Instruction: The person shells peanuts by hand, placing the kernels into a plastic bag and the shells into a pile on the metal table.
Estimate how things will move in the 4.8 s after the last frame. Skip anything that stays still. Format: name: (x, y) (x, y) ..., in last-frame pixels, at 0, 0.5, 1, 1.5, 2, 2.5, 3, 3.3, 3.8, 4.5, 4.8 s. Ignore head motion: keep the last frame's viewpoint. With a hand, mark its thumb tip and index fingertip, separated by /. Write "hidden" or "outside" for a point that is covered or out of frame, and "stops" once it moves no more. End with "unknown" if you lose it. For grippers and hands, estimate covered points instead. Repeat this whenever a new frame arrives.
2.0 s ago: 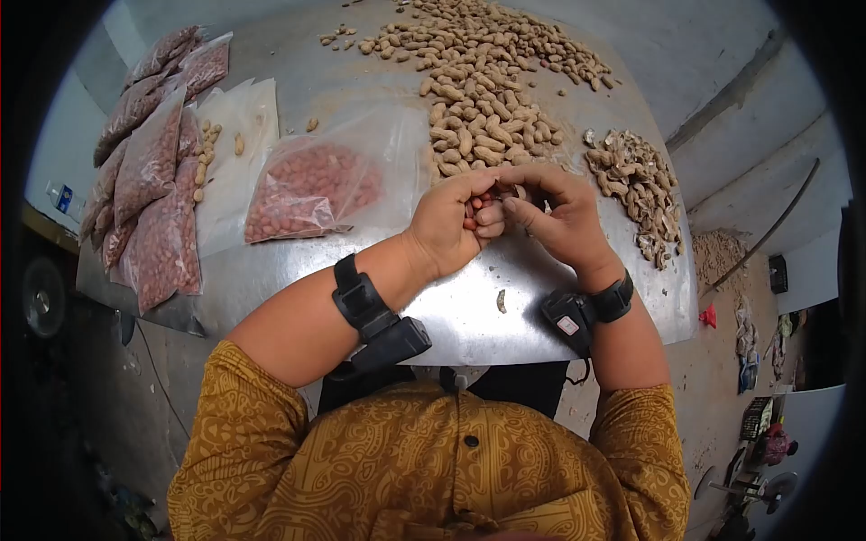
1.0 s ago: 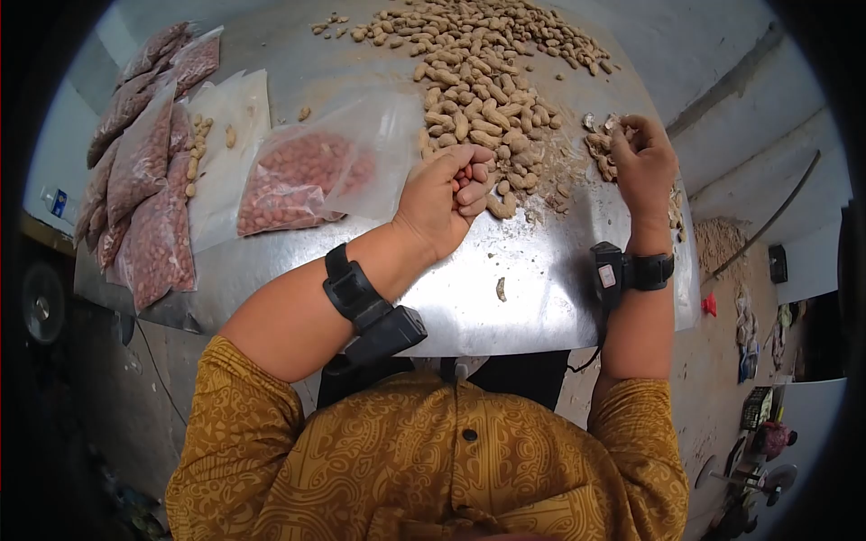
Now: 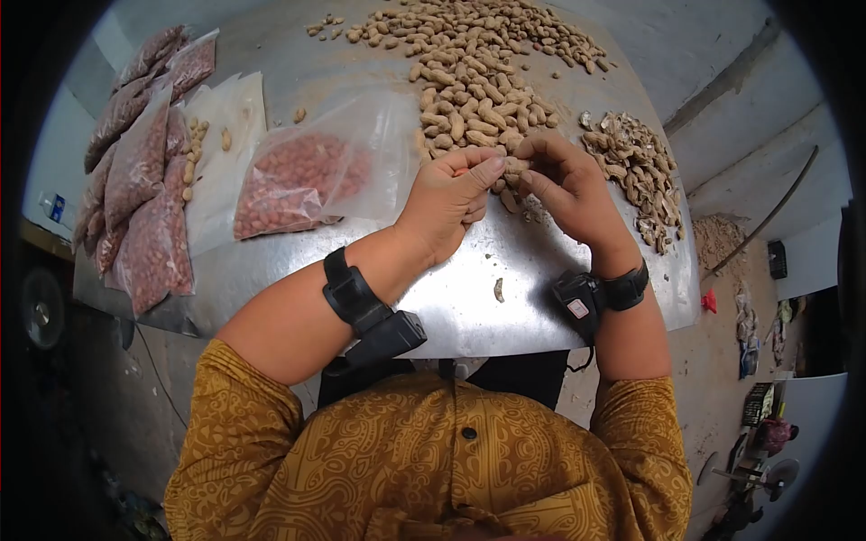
handful of red peanut kernels: hidden hidden hidden hidden hidden (466, 179) (484, 185) (497, 190) (368, 173) hidden hidden
peanut pod: (514, 166) (517, 167) (535, 148) (516, 157) (503, 159) (491, 159) (525, 140) (627, 132) hidden hidden hidden
left hand: (493, 159)/(501, 157) (498, 161)/(512, 166) (491, 158)/(500, 158) (497, 161)/(500, 159) (484, 152)/(492, 161) (469, 148)/(487, 158) (482, 155)/(498, 158) (533, 195)/(538, 197) (377, 157)/(380, 152) (509, 214)/(521, 196) (507, 225)/(515, 206)
right hand: (523, 176)/(521, 161) (528, 169)/(518, 149) (539, 151)/(529, 141) (522, 166)/(515, 140) (506, 171)/(501, 136) (503, 177)/(496, 150) (536, 149)/(538, 131) (617, 130)/(628, 109) (605, 133)/(612, 111) (542, 181)/(534, 169) (536, 185)/(529, 173)

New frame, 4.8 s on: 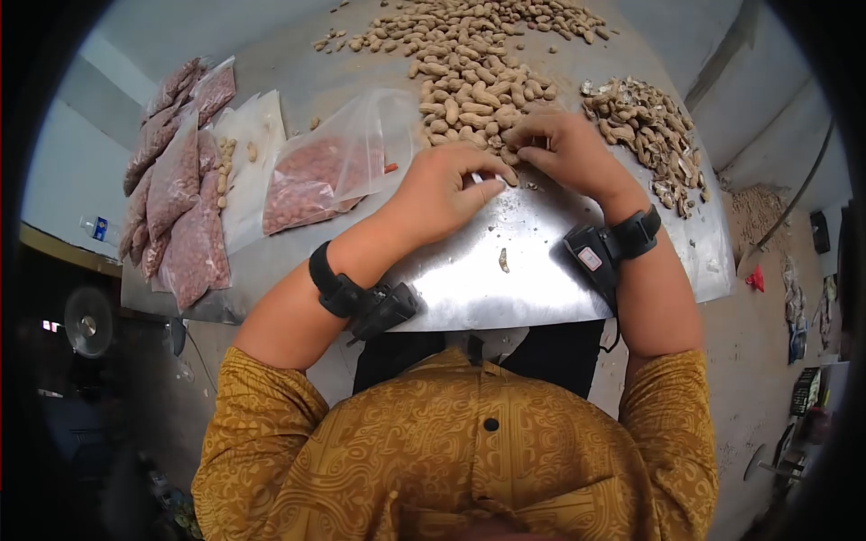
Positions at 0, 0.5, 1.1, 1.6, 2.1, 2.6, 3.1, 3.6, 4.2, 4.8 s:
peanut pod: hidden hidden (483, 140) (497, 130) (485, 137) (483, 129) (483, 129) (479, 133) stops
left hand: (497, 193)/(504, 175) (461, 168)/(463, 152) (474, 150)/(477, 128) (482, 146)/(479, 117) (490, 145)/(499, 123) (486, 138)/(496, 119) (489, 143)/(502, 134) (481, 143)/(484, 117) (478, 135)/(490, 126) (476, 134)/(482, 140)
right hand: (527, 153)/(518, 143) (516, 148)/(509, 140) (501, 147)/(492, 132) (496, 135)/(494, 128) (485, 139)/(478, 142) (487, 136)/(478, 130) (486, 143)/(478, 138) (482, 146)/(477, 134) (480, 147)/(474, 130) (476, 159)/(471, 116)

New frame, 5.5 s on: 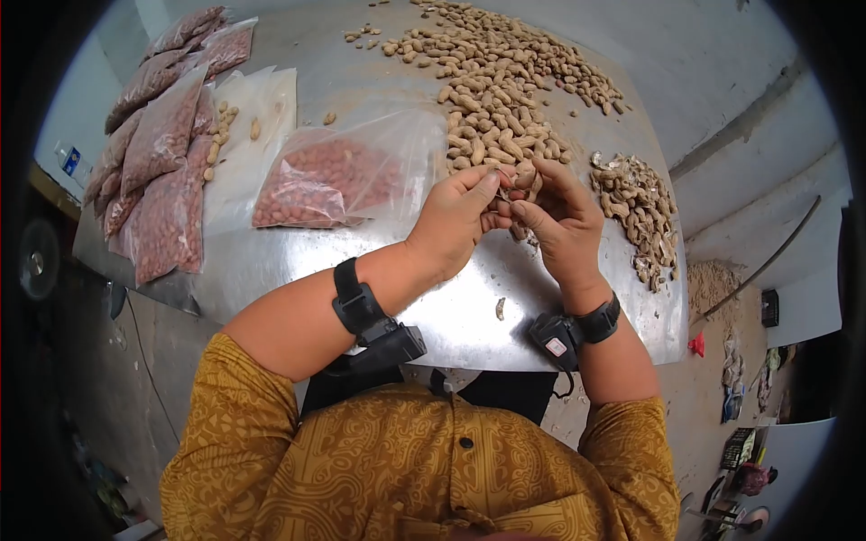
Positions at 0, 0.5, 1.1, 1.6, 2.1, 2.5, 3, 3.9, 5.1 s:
peanut pod: (520, 187) (496, 187) (587, 163) hidden hidden hidden hidden hidden hidden
handful of red peanut kernels: (498, 203) (477, 214) hidden hidden hidden hidden hidden hidden hidden
peanut pod: hidden hidden hidden (535, 210) (532, 193) (522, 194) (514, 195) hidden (522, 206)
left hand: (494, 173)/(509, 182) (484, 180)/(501, 191) (500, 191)/(515, 188) (502, 195)/(517, 195) (511, 204)/(517, 190) (522, 208)/(522, 183) (521, 212)/(519, 204) (522, 206)/(522, 215) (518, 196)/(523, 207)
right hand: (519, 206)/(533, 159) (511, 213)/(508, 177) (595, 168)/(597, 144) (542, 214)/(538, 205) (543, 198)/(539, 184) (536, 200)/(535, 187) (528, 205)/(528, 195) (511, 221)/(504, 189) (515, 220)/(514, 195)

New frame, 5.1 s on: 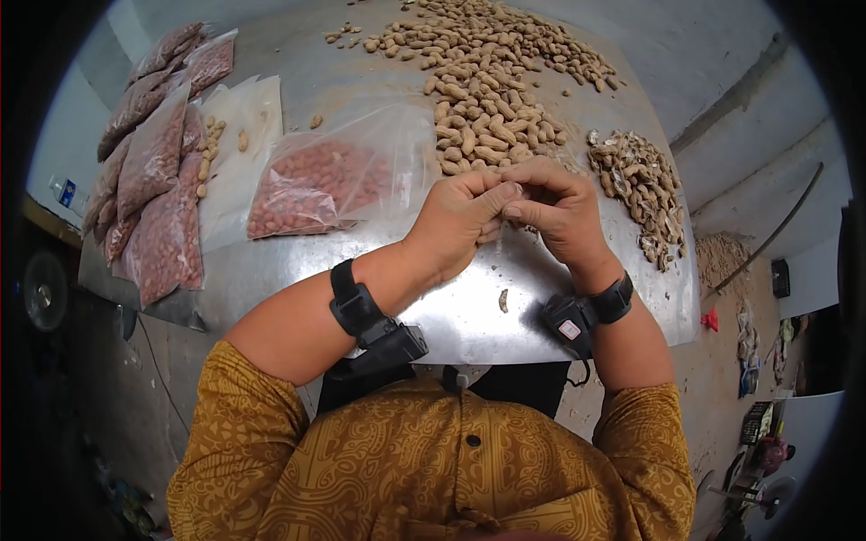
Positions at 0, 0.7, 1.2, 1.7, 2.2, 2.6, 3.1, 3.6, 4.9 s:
peanut pod: (516, 193) (493, 181) (605, 141) hidden hidden hidden hidden hidden hidden
peanut pod: hidden hidden hidden hidden (538, 177) (521, 187) (527, 175) (512, 180) (517, 174)
left hand: (510, 183)/(517, 194) (483, 169)/(486, 182) (497, 176)/(514, 178) (494, 178)/(514, 185) (498, 179)/(516, 184) (514, 192)/(517, 175) (517, 192)/(514, 165) (521, 191)/(517, 169) (496, 167)/(506, 174)
right hand: (509, 208)/(507, 182) (511, 195)/(506, 174) (607, 145)/(613, 129) (583, 174)/(586, 163) (544, 180)/(540, 163) (536, 189)/(536, 173) (527, 177)/(514, 173) (511, 186)/(500, 176) (515, 186)/(518, 152)

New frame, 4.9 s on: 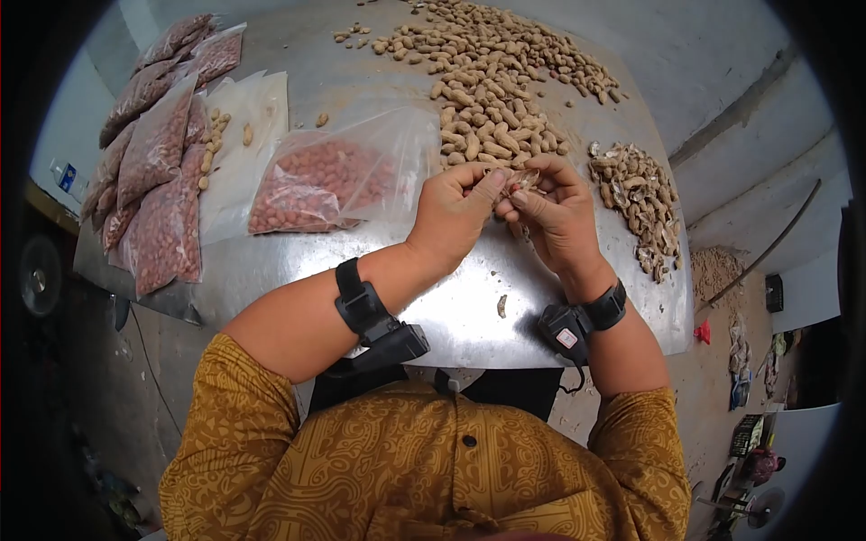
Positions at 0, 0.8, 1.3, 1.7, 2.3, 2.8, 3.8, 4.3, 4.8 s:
peanut pod: hidden hidden hidden (546, 172) (513, 194) (518, 183) (493, 188) (496, 189) hidden
left hand: (502, 174)/(511, 181) (485, 175)/(484, 190) (482, 174)/(486, 191) (504, 184)/(508, 177) (516, 201)/(515, 206) (511, 185)/(518, 195) (482, 177)/(494, 194) (487, 177)/(497, 196) (488, 171)/(503, 178)
right hand: (519, 193)/(523, 160) (528, 191)/(525, 159) (564, 176)/(562, 153) (553, 174)/(549, 168) (511, 202)/(499, 176) (521, 193)/(515, 172) (520, 202)/(510, 181) (518, 199)/(511, 180) (533, 213)/(533, 199)

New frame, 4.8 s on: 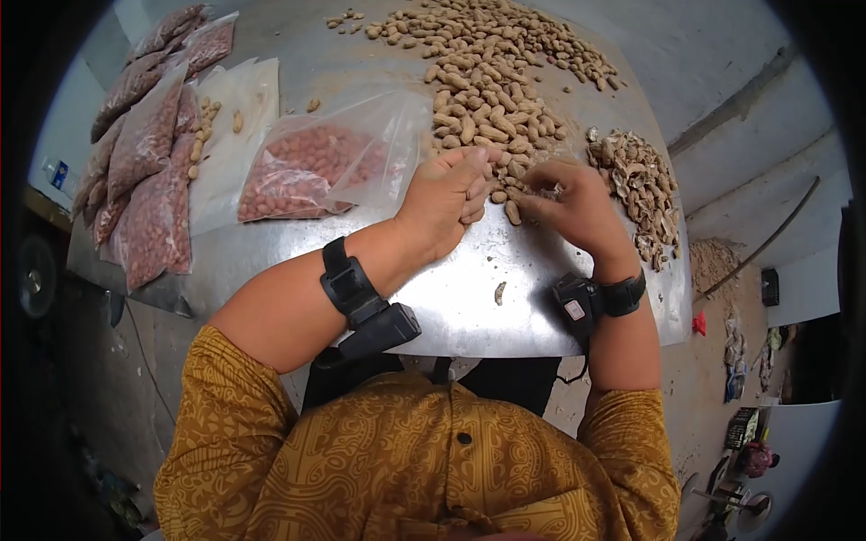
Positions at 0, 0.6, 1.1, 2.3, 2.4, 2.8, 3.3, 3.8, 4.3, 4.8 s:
peanut pod: (525, 197) (513, 169) (512, 182) hidden hidden hidden hidden hidden hidden hidden
peanut pod: (513, 212) (513, 212) (513, 212) (513, 212) (506, 211) (523, 168) (512, 175) (509, 167) (506, 171) (513, 168)
left hand: (483, 153)/(499, 160) (510, 174)/(517, 165) (516, 181)/(520, 182) (479, 154)/(495, 156) unknown
right hand: (531, 197)/(531, 183) (528, 178)/(522, 167) (511, 198)/(502, 160) (555, 180)/(559, 164) (519, 210)/(522, 196) (540, 168)/(532, 153) (518, 185)/(523, 172) (514, 174)/(505, 177) (511, 178)/(504, 187) (521, 165)/(508, 176)

